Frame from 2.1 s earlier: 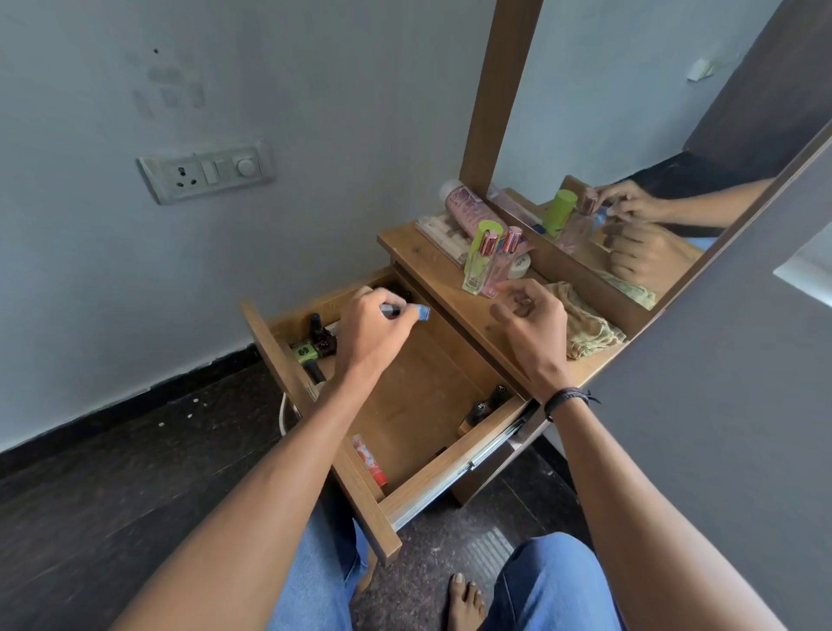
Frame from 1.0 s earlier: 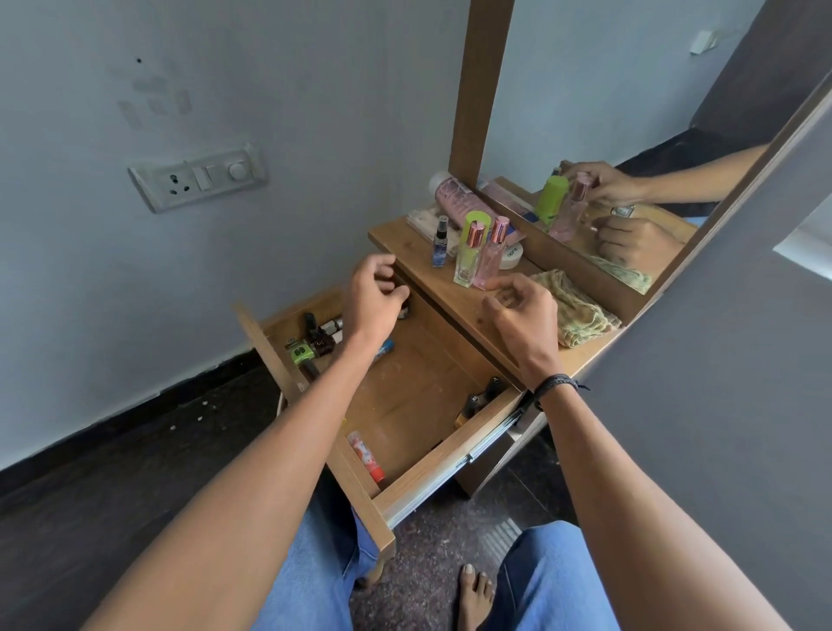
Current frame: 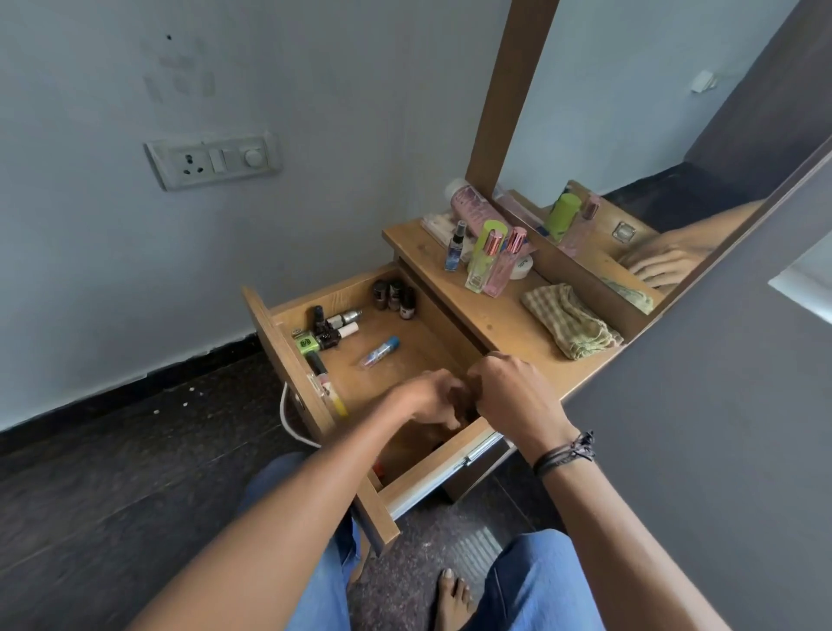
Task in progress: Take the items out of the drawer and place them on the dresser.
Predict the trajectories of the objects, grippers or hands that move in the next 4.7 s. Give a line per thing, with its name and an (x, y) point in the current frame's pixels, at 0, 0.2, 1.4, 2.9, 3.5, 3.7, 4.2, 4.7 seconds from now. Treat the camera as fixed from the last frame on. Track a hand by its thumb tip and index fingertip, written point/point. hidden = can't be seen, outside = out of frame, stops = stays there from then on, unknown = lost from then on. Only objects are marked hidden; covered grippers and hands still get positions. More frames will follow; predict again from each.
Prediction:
blue-capped lip balm tube: (381, 351) (381, 351) (381, 351) (386, 347) (395, 338) (420, 327) (439, 319) (452, 298)
orange nail polish with black cap: (465, 406) (464, 404) (437, 243) (455, 248) stops
left hand: (454, 420)/(460, 413) (458, 411)/(464, 415) (440, 262)/(435, 238) (377, 354)/(378, 336) (385, 352)/(387, 341) (422, 341)/(420, 331) (433, 336)/(435, 323) (404, 301)/(419, 310)
right hand: (486, 382)/(471, 381) (483, 376)/(479, 385) (473, 386)/(461, 393) (472, 302)/(501, 293) (477, 291)/(495, 316) (467, 310)/(463, 302) (443, 332)/(435, 314) (451, 314)/(457, 302)

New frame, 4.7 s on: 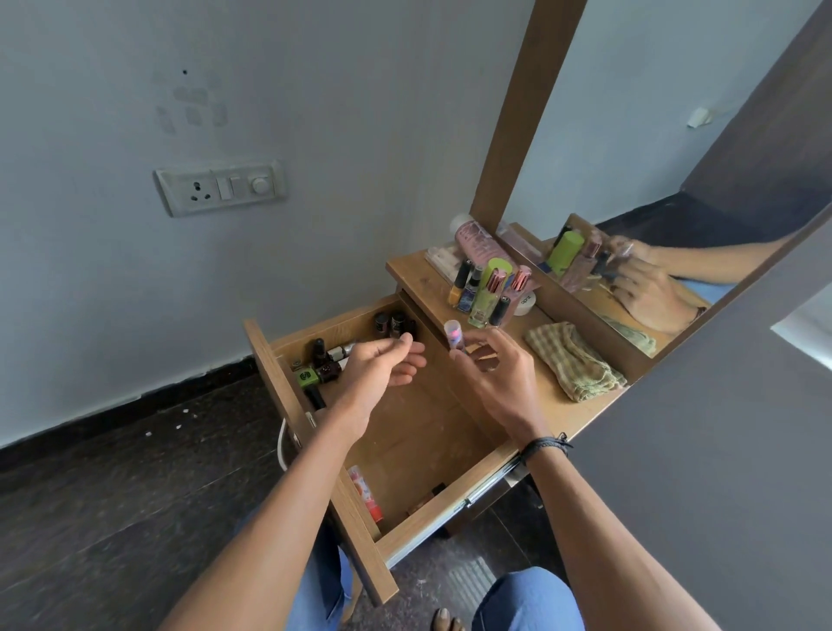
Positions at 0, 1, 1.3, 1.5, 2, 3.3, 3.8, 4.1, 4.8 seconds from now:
blue-capped lip balm tube: (455, 337) (508, 320) (505, 324) (505, 324) (505, 324) (505, 324) hidden hidden hidden
red-capped pink lip balm tube: (365, 494) (365, 494) (365, 494) (365, 494) (365, 494) (515, 339) (509, 335) stops
yellow-capped lip balm tube: (339, 445) (339, 445) (339, 445) (339, 445) (339, 445) hidden (348, 461) (347, 425) (461, 312)
left hand: (407, 339)/(422, 348) (341, 369)/(348, 347) (334, 378)/(333, 352) (329, 372)/(330, 350) (333, 376)/(333, 354) (362, 453)/(333, 404) (359, 466)/(335, 437) (355, 420)/(359, 415) (462, 315)/(462, 282)
right hand: (454, 353)/(460, 341) (502, 334)/(504, 333) (507, 345)/(520, 332) (514, 340)/(524, 337) (374, 430)/(373, 422) (513, 346)/(531, 329) (500, 355)/(523, 330) stops

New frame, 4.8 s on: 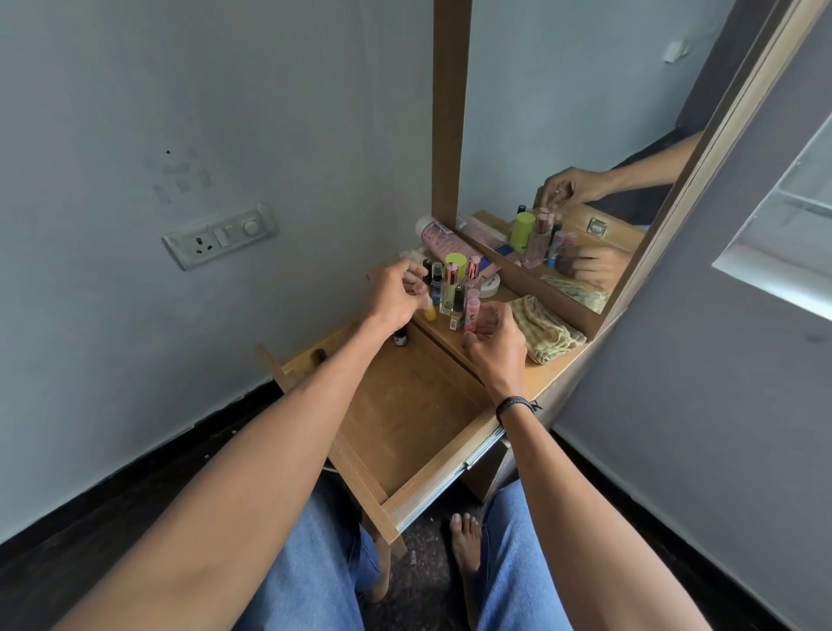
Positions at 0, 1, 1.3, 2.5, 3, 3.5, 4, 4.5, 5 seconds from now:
yellow-capped lip balm tube: (428, 306) (445, 306) stops
square peach lip gloss with black cap: hidden hidden hidden hidden (417, 435) (412, 409) (419, 398) (426, 394) (487, 332)
dark nail polish with white cap: (342, 369) (342, 369) (342, 369) (342, 369) (342, 369) (354, 387) (356, 403) (350, 406) (355, 399)
left hand: (429, 309)/(423, 280) (440, 330)/(432, 304) (380, 376)/(379, 362) (345, 406)/(325, 374) (330, 404)/(330, 370) (361, 403)/(339, 370) (353, 412)/(358, 387) (336, 405)/(356, 389) (331, 391)/(354, 377)
right hand: (469, 336)/(481, 313) (469, 335)/(478, 320) (466, 331)/(481, 318) (409, 459)/(413, 457) (430, 439)/(413, 451) (414, 412)/(415, 403) (417, 411)/(419, 398) (422, 407)/(423, 390) (481, 336)/(484, 324)

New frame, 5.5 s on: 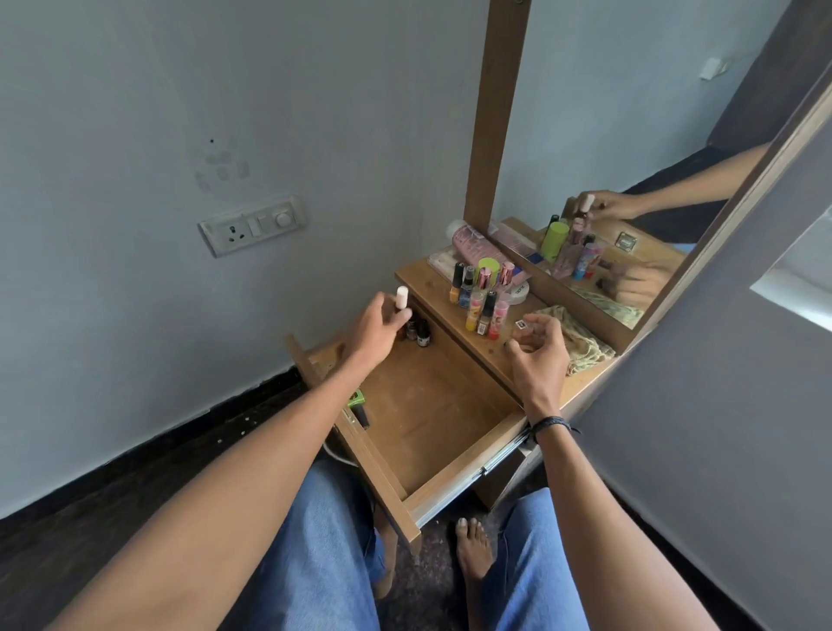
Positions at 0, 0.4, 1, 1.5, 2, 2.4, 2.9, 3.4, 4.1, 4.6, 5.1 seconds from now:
dark nail polish with white cap: (400, 304) (440, 275) (447, 278) stops
green nail polish with black cap: (356, 405) (356, 405) (356, 405) (361, 413) (371, 415) (381, 385) (383, 380) hidden hidden hidden (372, 387)
silver nail polish with black cap: (367, 352) (367, 352) (367, 352) (367, 352) (367, 352) (367, 352) (367, 351) (370, 356) hidden hidden (402, 347)
dark red nail polish with black cap: (344, 355) (344, 355) (344, 355) (344, 355) (344, 355) (344, 355) (344, 355) (344, 355) (342, 352) (341, 352) (414, 324)
left hand: (409, 309)/(397, 309) (448, 281)/(438, 278) (403, 293)/(416, 283) (349, 397)/(361, 393) (358, 405)/(371, 395) (367, 389)/(384, 380) (369, 382)/(385, 374) (371, 398)/(377, 387) (362, 392)/(369, 387) (362, 393)/(369, 387) (366, 383)/(376, 375)
right hand: (511, 343)/(522, 323) (508, 342)/(515, 332) (503, 338)/(511, 326) (498, 337)/(512, 322) (519, 347)/(543, 317) (425, 358)/(418, 347) (385, 352)/(370, 342) (374, 364)/(375, 355) (337, 367)/(354, 354) (335, 358)/(350, 358) (401, 325)/(411, 338)

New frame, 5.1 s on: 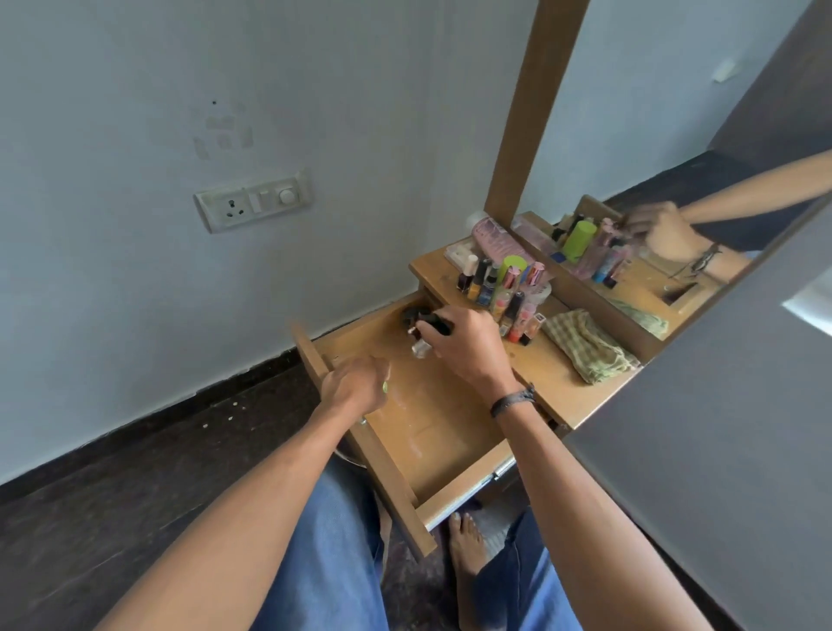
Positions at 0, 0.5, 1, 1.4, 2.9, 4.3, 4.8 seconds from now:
green nail polish with black cap: (385, 386) (412, 287) (446, 260) (457, 263) stops
silver nail polish with black cap: (421, 346) (536, 363) (536, 364) hidden (497, 370) (444, 259) (444, 259)
dark red nail polish with black cap: (439, 324) (557, 340) (553, 346) (553, 347) (531, 358) (528, 339) (528, 339)
left hand: (375, 380)/(385, 371) (417, 301)/(415, 282) (447, 273)/(443, 249) (444, 282)/(452, 260) (506, 384)/(504, 363) (418, 276)/(425, 259) (406, 328)/(413, 305)
right hand: (422, 323)/(431, 338) (542, 338)/(549, 352) (533, 347)/(546, 337) (531, 348)/(545, 336) (505, 352)/(522, 327) (559, 357)/(560, 358) (476, 365)/(474, 362)

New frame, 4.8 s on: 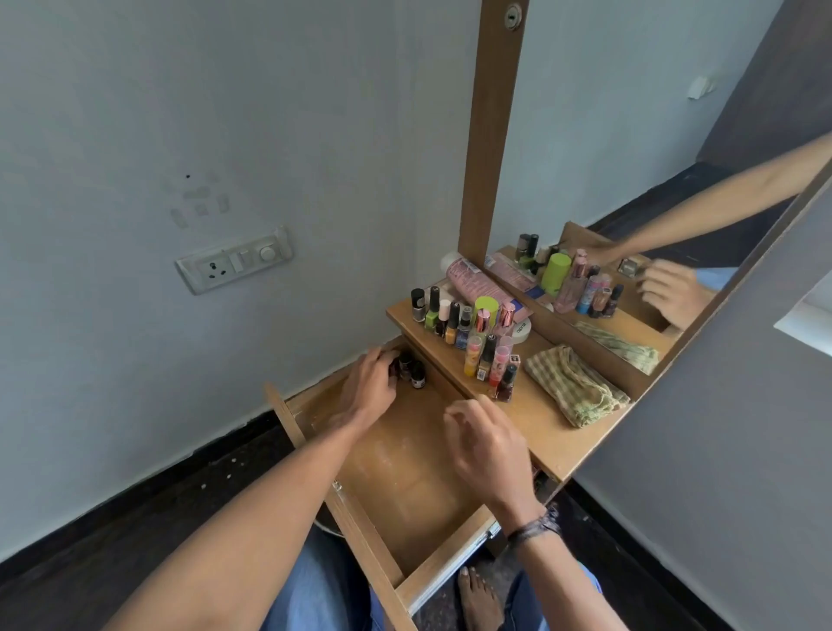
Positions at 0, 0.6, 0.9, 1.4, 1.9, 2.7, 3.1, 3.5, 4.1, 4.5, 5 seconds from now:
black-capped polish with white label: (417, 375) (411, 368) (407, 368) (435, 414) (535, 394) (526, 387) stops
small round dark-capped polish: (404, 366) hidden hidden hidden hidden hidden (441, 423) (509, 452) (547, 416) (541, 409) (547, 412)
small round dark-capped polish: (394, 368) (400, 368) (403, 368) (409, 369) (412, 369) (403, 383) (424, 414) (491, 439) (513, 400) (526, 404) (527, 404)
left hand: (387, 377)/(394, 352) (391, 371)/(401, 352) (389, 371)/(403, 353) (402, 370)/(408, 358) (404, 378)/(411, 359) (392, 386)/(401, 376) (434, 411)/(433, 399) (509, 443)/(501, 422) (524, 411)/(524, 385) (531, 422)/(531, 384) (507, 428)/(507, 397)
right hand: (450, 418)/(449, 414) (414, 377)/(418, 372) (412, 377)/(414, 371) (426, 408)/(434, 411) (530, 393)/(540, 387) (521, 399)/(549, 372) (505, 459)/(498, 433) (494, 464)/(501, 440) (534, 430)/(541, 423) (534, 428)/(545, 414) (591, 430)/(587, 424)

